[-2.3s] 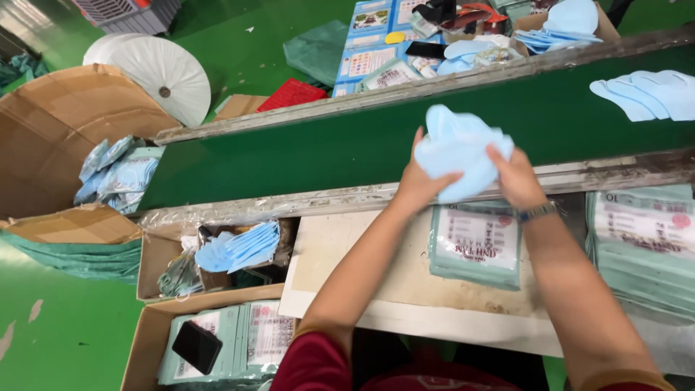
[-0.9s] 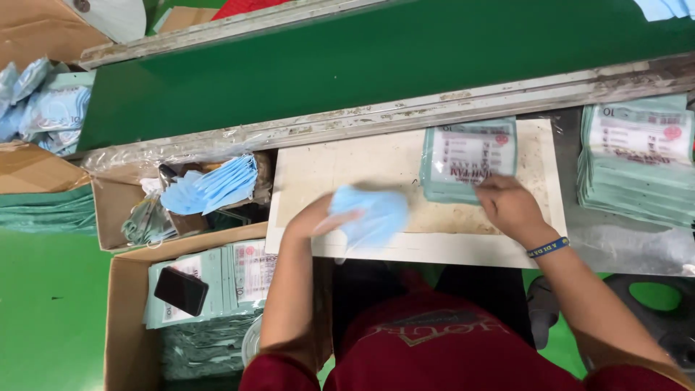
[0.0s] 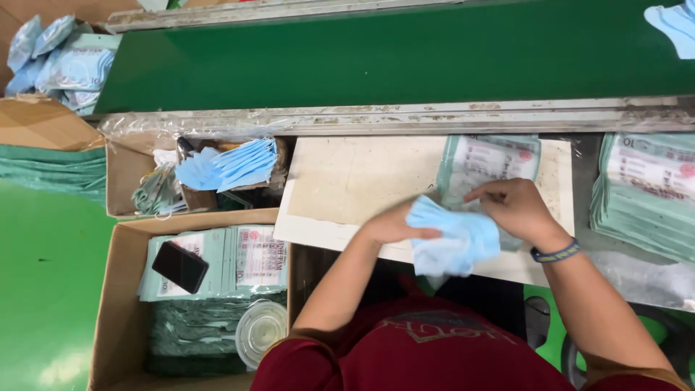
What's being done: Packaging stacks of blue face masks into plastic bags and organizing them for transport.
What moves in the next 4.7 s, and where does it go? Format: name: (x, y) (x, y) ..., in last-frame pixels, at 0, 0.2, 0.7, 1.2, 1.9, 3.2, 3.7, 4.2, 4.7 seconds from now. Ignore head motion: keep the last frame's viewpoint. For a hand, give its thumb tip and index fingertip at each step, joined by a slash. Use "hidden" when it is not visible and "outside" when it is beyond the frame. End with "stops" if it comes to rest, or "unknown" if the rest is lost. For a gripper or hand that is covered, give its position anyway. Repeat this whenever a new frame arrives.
stack of blue face masks: (454, 239) (439, 225) (460, 189) (473, 268) (469, 278) (479, 283) (302, 117) hidden hidden
printed plastic mask bag: (480, 193) (482, 206) (486, 188) (469, 269) (467, 276) (482, 285) (292, 111) hidden hidden
stack of blue face masks: (675, 25) (675, 25) (675, 25) (675, 25) (675, 25) (675, 25) (675, 25) (608, 17) (483, 34)
left hand: (441, 244)/(449, 222) (436, 221)/(433, 209) (447, 211)/(451, 201) (464, 288)/(474, 282) (463, 265)/(458, 245) (471, 268)/(461, 262) (257, 150)/(272, 152) (373, 217)/(374, 208) (473, 52)/(439, 49)
right hand: (484, 200)/(472, 196) (467, 209)/(463, 196) (445, 225)/(444, 192) (469, 265)/(469, 242) (487, 251)/(484, 239) (492, 260)/(488, 251) (565, 217)/(553, 214) (598, 47)/(642, 33) (483, 67)/(499, 58)

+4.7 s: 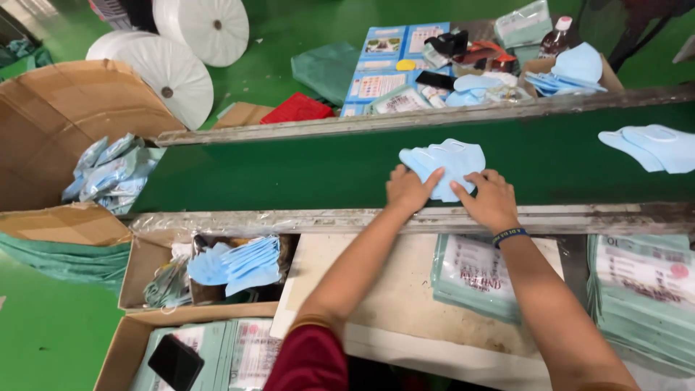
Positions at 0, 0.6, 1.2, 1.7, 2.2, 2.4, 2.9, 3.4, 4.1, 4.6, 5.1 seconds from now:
stack of blue face masks: (443, 166) (405, 283) (397, 340) (389, 387) outside outside outside (407, 367) (434, 337) hidden hidden
printed plastic mask bag: (476, 274) (476, 274) (476, 274) (476, 274) (478, 275) (479, 277) (472, 275) (481, 323) (471, 321) (470, 386) (450, 368)
left hand: (443, 174)/(417, 170) (410, 294)/(408, 266) (405, 341)/(402, 312) (404, 365)/(403, 334) (474, 372)/(473, 333) (473, 374)/(472, 335) (478, 377)/(479, 343) (432, 330)/(434, 312) (440, 321)/(449, 310) outside (447, 351)/(453, 330)
right hand: (453, 185)/(467, 177) (443, 299)/(437, 257) (414, 339)/(410, 319) (480, 321)/(473, 303) (486, 309)/(489, 305) (489, 311)/(491, 301) (486, 302)/(478, 286) (482, 308)/(473, 300) (435, 346)/(433, 313) (476, 386)/(464, 348) unknown

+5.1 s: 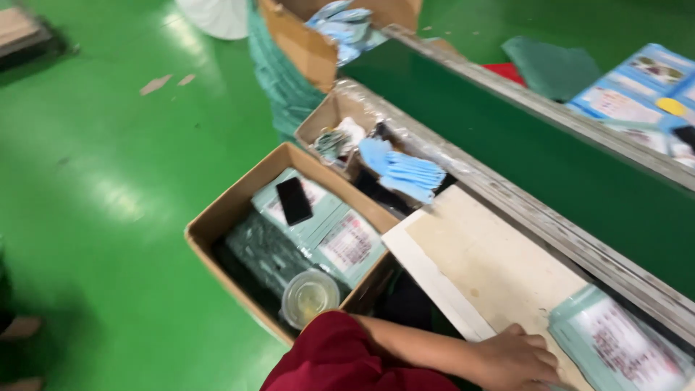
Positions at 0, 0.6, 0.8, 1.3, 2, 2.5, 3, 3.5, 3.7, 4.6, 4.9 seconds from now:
stack of blue face masks: hidden hidden (589, 360) (315, 27) hidden hidden hidden hidden hidden hidden hidden
printed plastic mask bag: outside (586, 376) (597, 356) (315, 27) hidden hidden hidden hidden hidden hidden hidden
stack of blue face masks: outside outside outside outside outside outside outside (549, 338) (546, 341) (608, 376) (537, 351)
printed plastic mask bag: (619, 345) (619, 345) (619, 345) (619, 345) (619, 345) (619, 345) (619, 345) (619, 345) (619, 345) (619, 345) (673, 379)
left hand: outside/(560, 390) outside (525, 310)/(538, 293) (473, 222)/(474, 218) (487, 312)/(495, 299) (581, 292)/(577, 280) (684, 268)/(653, 223) (520, 357)/(556, 301) (523, 366)/(547, 318) (516, 384)/(543, 337) (482, 350)/(489, 334)

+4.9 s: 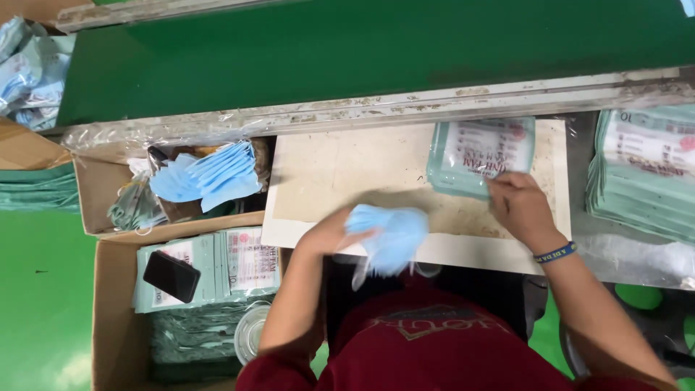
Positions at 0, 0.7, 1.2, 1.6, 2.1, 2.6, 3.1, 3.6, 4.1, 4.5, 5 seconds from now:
stack of blue face masks: (388, 236) (461, 279) (403, 245) (418, 234) (437, 301) (456, 293) (423, 282) outside hidden hidden hidden
printed plastic mask bag: (481, 155) (487, 167) (483, 202) (444, 220) (437, 285) (456, 287) (423, 275) outside hidden hidden hidden
left hand: (381, 240)/(379, 220) (463, 252)/(461, 223) (414, 218)/(412, 204) (424, 207)/(425, 194) (447, 277)/(451, 264) (441, 250)/(433, 237) (418, 226)/(417, 218) (270, 156)/(281, 158) (353, 190)/(349, 177) (386, 146)/(378, 125) (455, 34)/(419, 11)
right hand: (480, 204)/(474, 193) (481, 189)/(471, 171) (452, 192)/(449, 179) (423, 227)/(424, 192) (440, 264)/(434, 233) (452, 240)/(453, 235) (486, 209)/(482, 201) (469, 233)/(461, 215) (583, 72)/(618, 38) (496, 32)/(525, 24) (471, 26)/(495, 7)

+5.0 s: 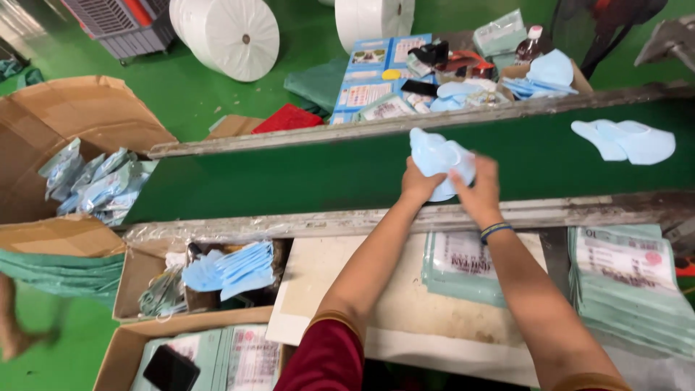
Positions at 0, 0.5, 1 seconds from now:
stack of blue face masks: (441, 163) (382, 305) (393, 321)
left hand: (446, 176)/(418, 160) (395, 330)/(386, 277) (392, 331)/(400, 303)
right hand: (456, 173)/(473, 161) (409, 323)/(410, 287) (426, 345)/(421, 321)

